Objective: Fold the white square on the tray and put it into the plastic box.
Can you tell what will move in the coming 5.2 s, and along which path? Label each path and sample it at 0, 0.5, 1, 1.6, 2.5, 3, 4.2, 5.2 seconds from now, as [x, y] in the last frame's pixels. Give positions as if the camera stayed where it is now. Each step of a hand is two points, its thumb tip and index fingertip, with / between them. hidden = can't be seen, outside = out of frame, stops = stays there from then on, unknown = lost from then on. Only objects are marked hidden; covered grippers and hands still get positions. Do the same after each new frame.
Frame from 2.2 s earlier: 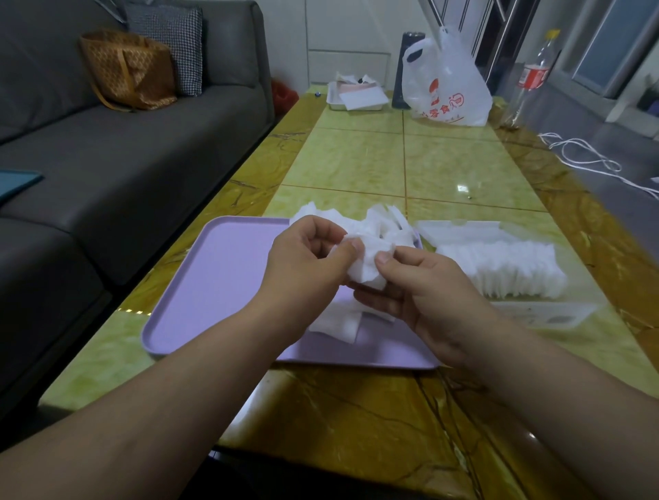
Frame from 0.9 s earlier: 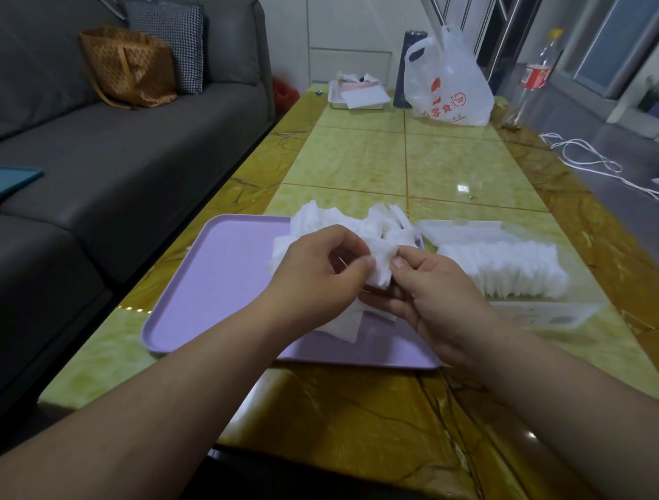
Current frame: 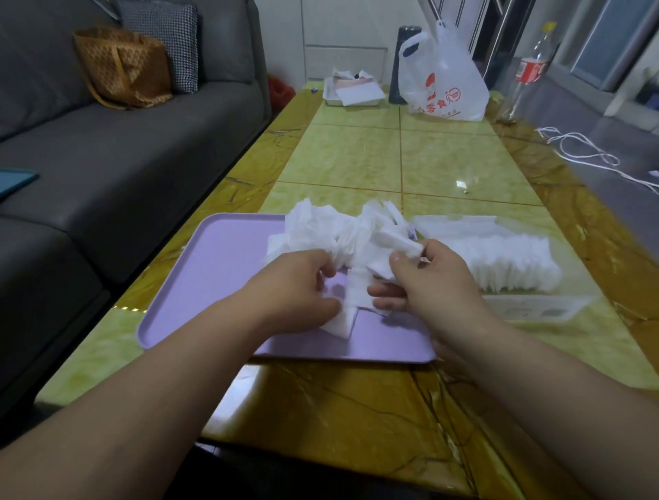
stack of white cotton pads: [396, 254] [372, 270] [366, 279] [417, 238] [400, 254] [375, 265] [364, 267] [367, 266]
white cotton pad: [341, 320] [338, 310] [355, 287] hidden hidden hidden hidden hidden
white cotton pad: [362, 292] hidden hidden [382, 298] [360, 288] [364, 275] hidden hidden
left hand: [335, 296]/[335, 274] [339, 305]/[332, 297] [363, 280]/[348, 273] [378, 285]/[352, 279] [339, 302]/[338, 297] [355, 278]/[358, 286] [350, 254]/[342, 258] [348, 255]/[344, 264]
right hand: [395, 255]/[391, 258] [372, 276]/[373, 281] [372, 286]/[351, 279] [422, 232]/[418, 241] [395, 246]/[395, 253] [377, 269]/[364, 256] [377, 266]/[361, 266] [381, 263]/[365, 262]

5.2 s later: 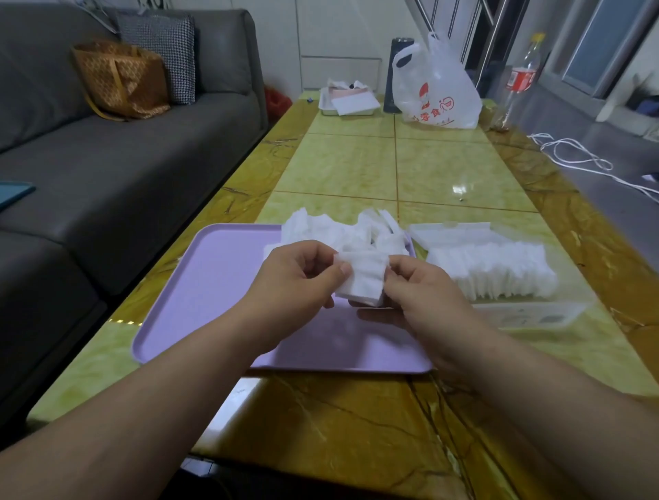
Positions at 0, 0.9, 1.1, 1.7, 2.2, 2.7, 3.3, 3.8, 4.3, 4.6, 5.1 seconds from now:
stack of white cotton pads: [362, 276] [364, 283] [367, 278] [462, 249] [602, 226] [609, 231] [581, 237] [546, 251] [536, 258] [512, 275] hidden
left hand: [343, 265]/[340, 274] [370, 298]/[373, 264] [368, 287]/[374, 284] [461, 246]/[454, 250] [551, 283]/[584, 272] [562, 276]/[565, 278] [540, 274]/[527, 281] [523, 278]/[514, 285] [520, 274]/[528, 271] [511, 262]/[518, 260] [471, 280]/[478, 282]
right hand: [377, 273]/[360, 271] [373, 255]/[363, 273] [380, 250]/[371, 265] [458, 245]/[450, 250] [610, 219]/[609, 224] [616, 224]/[618, 231] [581, 232]/[587, 240] [550, 259]/[553, 251] [537, 263]/[544, 264] [524, 258]/[520, 263] [532, 279]/[515, 283]

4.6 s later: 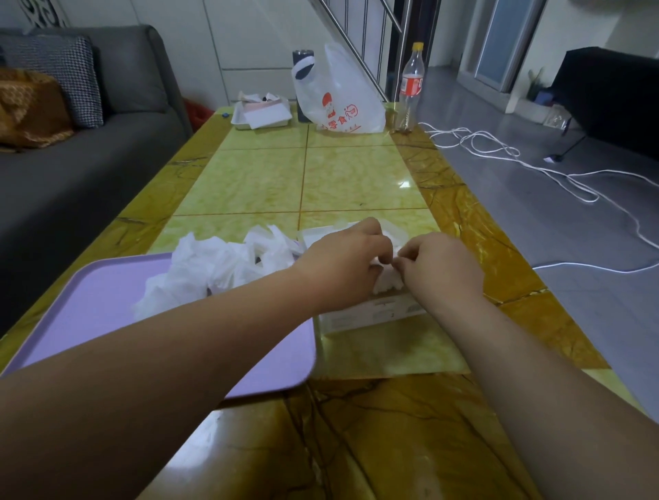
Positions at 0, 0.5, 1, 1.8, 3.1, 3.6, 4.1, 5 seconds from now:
stack of white cotton pads: hidden hidden hidden [243, 308] [240, 307] [228, 315] [233, 315] [237, 310]
white cotton pad: hidden hidden [156, 313] [177, 312] [158, 317] [163, 323] stops
left hand: [377, 264]/[386, 261] [340, 287]/[350, 288] [314, 285]/[336, 283] [194, 319]/[195, 292] [176, 310]/[185, 291] [203, 323]/[210, 301] [199, 304]/[199, 286] [203, 320]/[218, 300]
right hand: [397, 257]/[395, 261] [392, 279]/[380, 284] [363, 278]/[361, 283] [236, 325]/[233, 285] [245, 314]/[230, 301] [252, 315]/[218, 301] [239, 325]/[222, 306] [247, 321]/[225, 298]

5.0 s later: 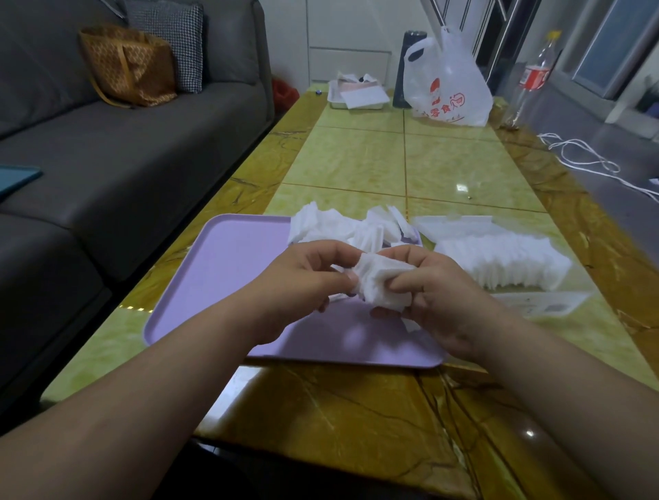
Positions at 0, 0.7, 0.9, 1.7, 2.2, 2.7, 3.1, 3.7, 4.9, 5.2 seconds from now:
stack of white cotton pads: [383, 281] [384, 285] [378, 285] [371, 294] [375, 289] [377, 283] [376, 279] [374, 274] [366, 276] [367, 277]
white cotton pad: [343, 282] hidden hidden [344, 282] [351, 270] [330, 248] [366, 285] [361, 292] stops
left hand: [355, 285]/[367, 268] [366, 274]/[365, 280] [354, 266]/[356, 275] [342, 264]/[351, 264] [349, 267]/[356, 269] [321, 243]/[327, 244] [355, 278]/[353, 267] [353, 277]/[356, 279] [362, 277]/[358, 284] [362, 278]/[360, 283]
right hand: [387, 293]/[369, 268] [385, 303]/[376, 282] [391, 301]/[376, 283] [385, 308]/[355, 280] [378, 306]/[363, 294] [379, 294]/[371, 290] [367, 294]/[361, 281] [377, 274]/[370, 274] [386, 263]/[358, 261] [374, 270]/[360, 269]

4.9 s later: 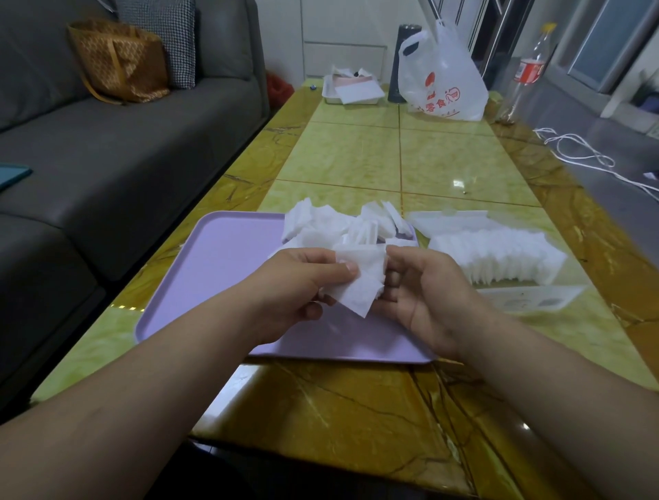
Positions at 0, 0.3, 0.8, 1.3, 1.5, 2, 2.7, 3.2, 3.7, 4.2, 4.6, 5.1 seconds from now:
stack of white cotton pads: [360, 272] [361, 274] [372, 270] [376, 261] [376, 264] [368, 267] [351, 277] [346, 290] [344, 300] [400, 266] [385, 266] [388, 266]
white cotton pad: [325, 289] [325, 289] [325, 289] [352, 306] [365, 280] hidden hidden hidden hidden hidden hidden hidden
white cotton pad: hidden hidden hidden hidden hidden hidden hidden [421, 297] [421, 297] [421, 297] [363, 307] [343, 334]
left hand: [356, 274]/[352, 281] [356, 275]/[355, 280] [347, 263]/[356, 253] [347, 279]/[353, 280] [354, 266]/[359, 256] [354, 254]/[352, 254] [344, 294]/[341, 283] [348, 313]/[332, 300] [346, 318]/[336, 306] [356, 291]/[361, 287] [356, 298]/[348, 278] [330, 318]/[334, 310]
right hand: [380, 259]/[352, 258] [368, 266]/[354, 265] [372, 264]/[368, 265] [384, 255]/[375, 256] [378, 258]/[372, 257] [370, 270]/[363, 259] [357, 295]/[352, 276] [358, 309]/[346, 256] [358, 319]/[328, 276] [403, 283]/[403, 259] [383, 280]/[380, 265] [384, 274]/[384, 262]

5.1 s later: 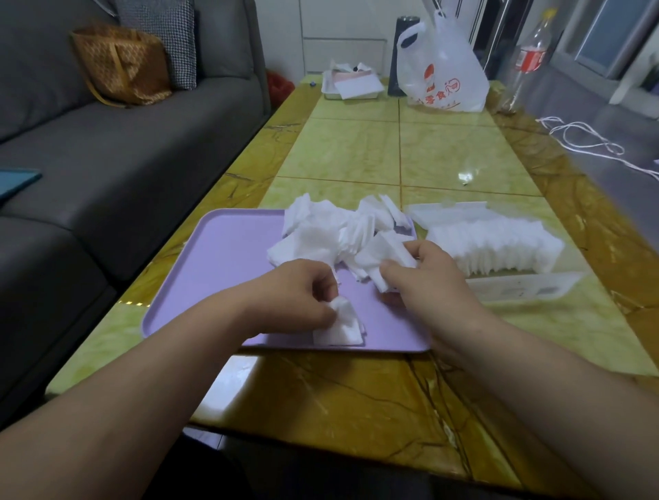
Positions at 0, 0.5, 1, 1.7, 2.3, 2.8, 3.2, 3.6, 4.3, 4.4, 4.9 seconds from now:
stack of white cotton pads: [385, 258] [376, 254] [362, 277] [364, 282] [369, 271] [411, 243] [504, 219] [483, 252] [463, 268] [459, 270] [469, 263]
white cotton pad: [340, 324] [351, 287] [358, 291] hidden hidden hidden hidden hidden hidden hidden hidden
left hand: [329, 310]/[333, 301] [336, 289]/[345, 279] [349, 278]/[346, 272] [350, 300]/[356, 285] [366, 292]/[362, 282] [397, 211]/[415, 245] [453, 195]/[465, 233] [464, 249]/[468, 245] [456, 255]/[454, 246] [448, 256]/[450, 251] [330, 260]/[332, 245]
right hand: [381, 265]/[381, 253] [370, 273]/[375, 256] [371, 284]/[360, 266] [376, 297]/[354, 265] [372, 291]/[360, 239] [417, 247]/[423, 209] [500, 212]/[503, 212] [468, 246]/[495, 241] [456, 257]/[493, 270] [455, 252]/[477, 272] [371, 266]/[378, 247]

